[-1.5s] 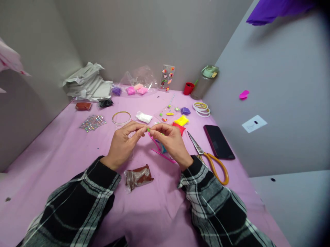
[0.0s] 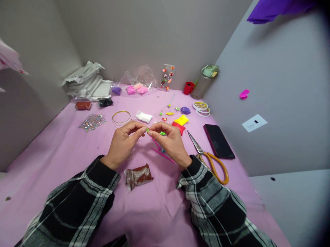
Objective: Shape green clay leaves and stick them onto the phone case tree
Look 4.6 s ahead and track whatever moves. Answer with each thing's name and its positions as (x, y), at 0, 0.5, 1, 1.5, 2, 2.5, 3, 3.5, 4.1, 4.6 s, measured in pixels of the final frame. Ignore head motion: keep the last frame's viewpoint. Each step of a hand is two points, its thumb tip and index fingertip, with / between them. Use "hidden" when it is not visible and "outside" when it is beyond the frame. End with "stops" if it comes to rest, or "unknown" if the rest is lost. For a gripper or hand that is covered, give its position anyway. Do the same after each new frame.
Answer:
left hand: (147, 128)/(147, 133) (149, 132)/(150, 125) (151, 134)/(151, 129) (149, 133)/(150, 133) (149, 133)/(150, 133) (150, 131)/(148, 133) (149, 130)/(147, 133) (149, 131)/(148, 124) (148, 130)/(148, 125) (149, 131)/(148, 129)

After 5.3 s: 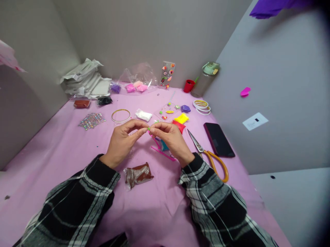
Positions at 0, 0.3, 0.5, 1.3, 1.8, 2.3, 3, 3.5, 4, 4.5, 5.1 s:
left hand: (148, 129)/(148, 129) (148, 131)/(152, 130) (150, 131)/(152, 130) (124, 112)/(125, 111) (125, 114)/(121, 119) (131, 116)/(130, 113) (136, 118)/(138, 119) (136, 118)/(136, 128) (144, 127)/(140, 126) (140, 121)/(142, 127) (146, 128)/(143, 127)

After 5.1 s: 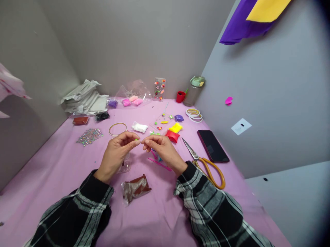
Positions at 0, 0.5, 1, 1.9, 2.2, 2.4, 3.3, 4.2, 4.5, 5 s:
left hand: (141, 141)/(138, 140) (140, 141)/(144, 141) (142, 142)/(146, 139) (144, 144)/(146, 143) (144, 144)/(146, 143) (145, 144)/(146, 143) (144, 144)/(145, 144) (144, 142)/(143, 140) (146, 144)/(144, 141) (143, 143)/(145, 143)

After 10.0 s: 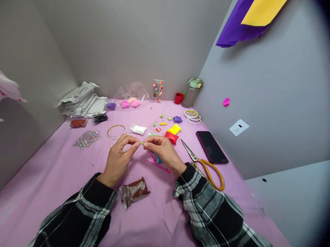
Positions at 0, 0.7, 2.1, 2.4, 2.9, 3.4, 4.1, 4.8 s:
left hand: (138, 143)/(139, 146) (141, 145)/(143, 144) (141, 145)/(142, 146) (141, 145)/(142, 145) (140, 145)/(142, 146) (140, 145)/(142, 146) (141, 145)/(142, 145) (142, 145)/(140, 137)

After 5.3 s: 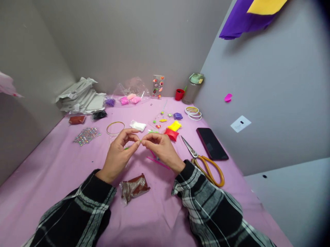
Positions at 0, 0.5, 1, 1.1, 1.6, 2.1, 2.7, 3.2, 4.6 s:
left hand: (141, 141)/(139, 132) (140, 140)/(139, 134) (139, 140)/(138, 132) (139, 139)/(138, 132) (140, 140)/(139, 131) (140, 140)/(139, 131) (140, 141)/(141, 140) stops

